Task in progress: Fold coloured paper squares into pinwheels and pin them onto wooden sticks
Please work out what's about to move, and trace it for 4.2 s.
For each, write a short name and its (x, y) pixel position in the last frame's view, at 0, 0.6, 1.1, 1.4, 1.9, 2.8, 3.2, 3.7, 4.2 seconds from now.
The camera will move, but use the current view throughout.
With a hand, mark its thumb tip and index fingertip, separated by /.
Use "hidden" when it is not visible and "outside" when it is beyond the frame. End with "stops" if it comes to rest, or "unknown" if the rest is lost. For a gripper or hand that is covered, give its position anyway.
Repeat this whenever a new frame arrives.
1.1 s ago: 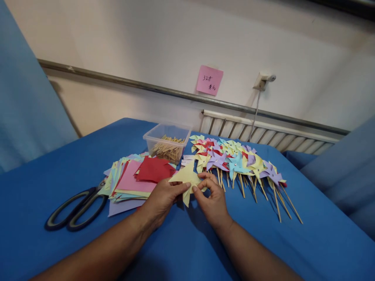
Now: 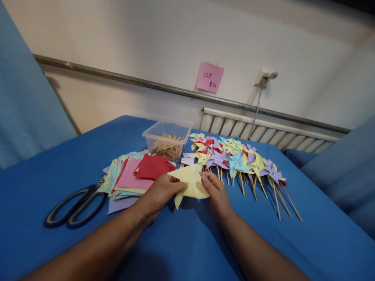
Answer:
pale yellow paper pinwheel: (189, 183) (192, 189) (195, 182) (193, 182) (182, 174) (190, 179) (191, 180) (190, 180) (193, 191)
left hand: (191, 188)/(193, 186) (191, 192)/(188, 194) (198, 185)/(199, 184) (192, 180)/(193, 175) (181, 173)/(184, 169) (192, 180)/(192, 181) (193, 182)/(191, 183) (193, 182)/(191, 184) (194, 190)/(193, 185)
right hand: (201, 179)/(198, 177) (190, 187)/(196, 179) (197, 180)/(201, 175) (201, 178)/(201, 175) (191, 196)/(190, 178) (193, 186)/(197, 191) (193, 186)/(197, 192) (192, 186)/(196, 193) (202, 179)/(200, 177)

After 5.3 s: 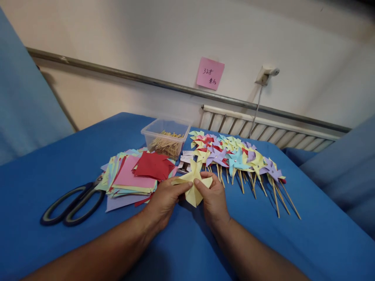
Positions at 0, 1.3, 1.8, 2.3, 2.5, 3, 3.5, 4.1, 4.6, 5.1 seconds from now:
left hand: (195, 183)/(190, 188) (191, 182)/(190, 182) (192, 182)/(191, 183) (193, 182)/(192, 183) (193, 183)/(192, 185) (190, 180)/(190, 184) (194, 185)/(193, 185) (195, 187)/(190, 187) (192, 189)/(185, 192) (189, 183)/(182, 185)
right hand: (195, 179)/(202, 175) (192, 183)/(193, 188) (193, 182)/(195, 187) (193, 182)/(195, 187) (193, 183)/(195, 188) (194, 181)/(201, 170) (194, 180)/(200, 173) (192, 185)/(196, 176) stops

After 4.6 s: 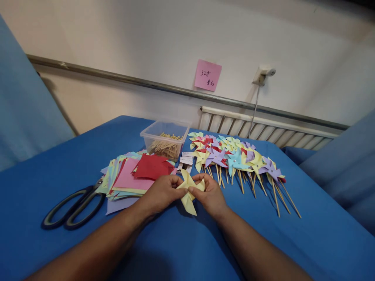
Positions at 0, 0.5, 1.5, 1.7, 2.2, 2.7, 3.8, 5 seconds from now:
pale yellow paper pinwheel: (189, 190) (189, 185) (189, 187) (189, 188) (187, 187) (175, 167) (167, 164) (159, 159)
left hand: (192, 190)/(185, 193) (188, 184)/(182, 187) (193, 188)/(187, 188) (194, 188)/(190, 187) (192, 188)/(186, 188) (179, 169)/(173, 170) (170, 164)/(164, 162) (159, 159)/(160, 153)
right hand: (189, 188)/(194, 180) (190, 186)/(194, 178) (189, 186)/(194, 178) (188, 186)/(194, 179) (186, 185)/(192, 178) (209, 169)/(199, 174) unknown

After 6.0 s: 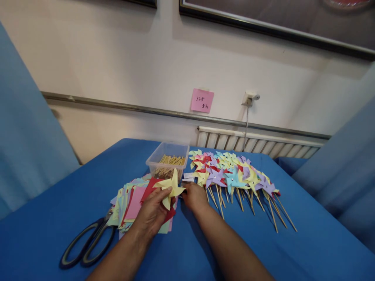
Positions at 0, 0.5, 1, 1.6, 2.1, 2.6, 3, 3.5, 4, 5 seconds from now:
pale yellow paper pinwheel: (172, 188) (172, 188) (173, 190) (173, 190) (173, 190) (173, 189) (173, 190) (178, 192) (180, 194) (184, 196)
left hand: (172, 189)/(171, 184) (173, 190)/(172, 185) (174, 190)/(172, 187) (175, 190)/(172, 187) (175, 190)/(172, 187) (174, 190)/(172, 188) (174, 189)/(171, 187) (181, 192)/(176, 192) (183, 194)/(180, 194) (187, 196)/(184, 196)
right hand: (183, 193)/(182, 193) (185, 194)/(184, 194) (186, 191)/(186, 191) (184, 192)/(182, 194) (185, 192)/(184, 191) (185, 194)/(183, 193) (189, 191)/(187, 194) (199, 211)/(195, 212) (192, 216)/(193, 213) (200, 210)/(197, 211)

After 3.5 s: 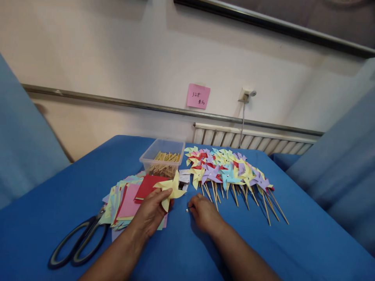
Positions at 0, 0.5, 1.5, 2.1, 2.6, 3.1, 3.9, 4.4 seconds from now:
pale yellow paper pinwheel: (172, 190) (174, 192) (178, 194) stops
left hand: (175, 190)/(170, 190) (177, 191)/(174, 192) (181, 193)/(178, 193) stops
right hand: (194, 208)/(190, 209) (187, 213)/(188, 210) (195, 207)/(191, 208) (193, 203)/(191, 204) (193, 202)/(191, 203) (192, 206)/(190, 209) stops

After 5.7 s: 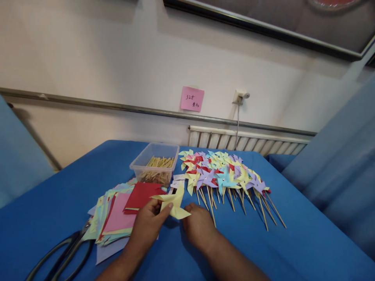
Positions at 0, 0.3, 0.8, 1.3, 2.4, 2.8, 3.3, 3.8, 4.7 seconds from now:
left hand: (177, 204)/(172, 200) (176, 205)/(174, 200) (171, 200)/(168, 195) (170, 199)/(167, 195) (172, 200)/(169, 198) stops
right hand: (187, 220)/(183, 221) (185, 218)/(180, 217) (189, 212)/(185, 209) (182, 210)/(181, 214) (189, 212)/(187, 213) (186, 216)/(185, 218) (191, 212)/(188, 212) (187, 216)/(186, 216) (193, 216)/(189, 217)

